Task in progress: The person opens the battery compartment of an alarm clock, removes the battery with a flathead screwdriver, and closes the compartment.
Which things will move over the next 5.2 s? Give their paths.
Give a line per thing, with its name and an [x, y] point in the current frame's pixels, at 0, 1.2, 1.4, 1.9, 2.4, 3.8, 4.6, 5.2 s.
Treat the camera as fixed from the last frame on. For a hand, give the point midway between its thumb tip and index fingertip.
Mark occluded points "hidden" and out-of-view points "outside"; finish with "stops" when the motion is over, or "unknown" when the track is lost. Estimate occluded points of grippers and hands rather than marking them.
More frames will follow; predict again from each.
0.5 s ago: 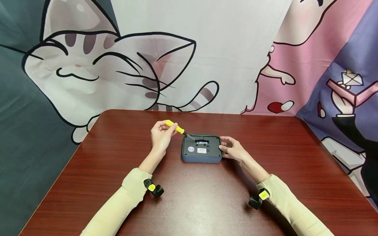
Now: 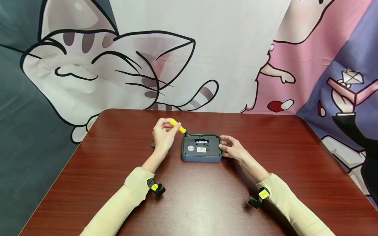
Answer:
yellow-handled flathead screwdriver: [182, 130] [192, 131] [195, 131] [196, 129] [191, 130] [184, 131] [196, 130] [189, 129]
left hand: [176, 123] [190, 124] [194, 124] [196, 121] [187, 122] [178, 124] [195, 122] [186, 121]

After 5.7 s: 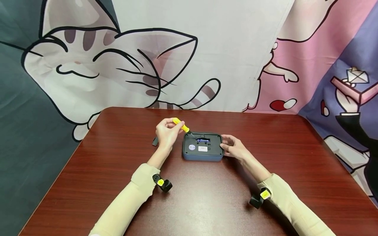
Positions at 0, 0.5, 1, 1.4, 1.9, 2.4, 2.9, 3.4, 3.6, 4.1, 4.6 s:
yellow-handled flathead screwdriver: [185, 128] [194, 129] [197, 128] [188, 127] [183, 129] [180, 130] [181, 130] [179, 129] [179, 129] [175, 123] [176, 124]
left hand: [180, 121] [192, 120] [197, 118] [184, 119] [178, 122] [174, 125] [175, 124] [172, 125] [171, 124] [167, 123] [168, 126]

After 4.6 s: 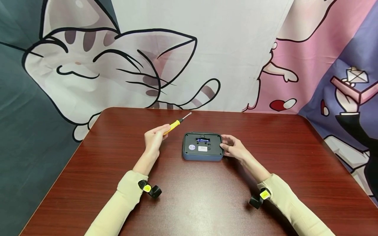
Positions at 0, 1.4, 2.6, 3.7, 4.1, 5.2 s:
yellow-handled flathead screwdriver: [176, 124] [176, 140] stops
left hand: [168, 126] [173, 143] [174, 147] [172, 145] [172, 142] [192, 140]

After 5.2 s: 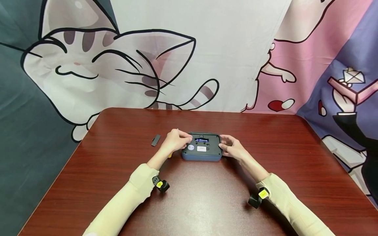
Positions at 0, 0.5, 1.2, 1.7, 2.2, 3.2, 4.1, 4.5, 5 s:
left hand: [191, 140] [194, 141] [196, 142] [196, 139] [198, 138] stops

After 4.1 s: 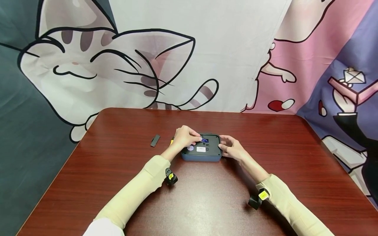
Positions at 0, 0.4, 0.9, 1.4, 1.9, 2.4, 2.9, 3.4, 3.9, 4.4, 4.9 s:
blue and white battery: [203, 140] [203, 139] [201, 139] [198, 138] [191, 139] [181, 135] [171, 134] [165, 138] [165, 140] [165, 143] [165, 144]
left hand: [201, 138] [201, 137] [199, 137] [195, 136] [187, 137] [177, 133] [166, 133] [162, 136] [161, 139] [162, 144] [163, 145]

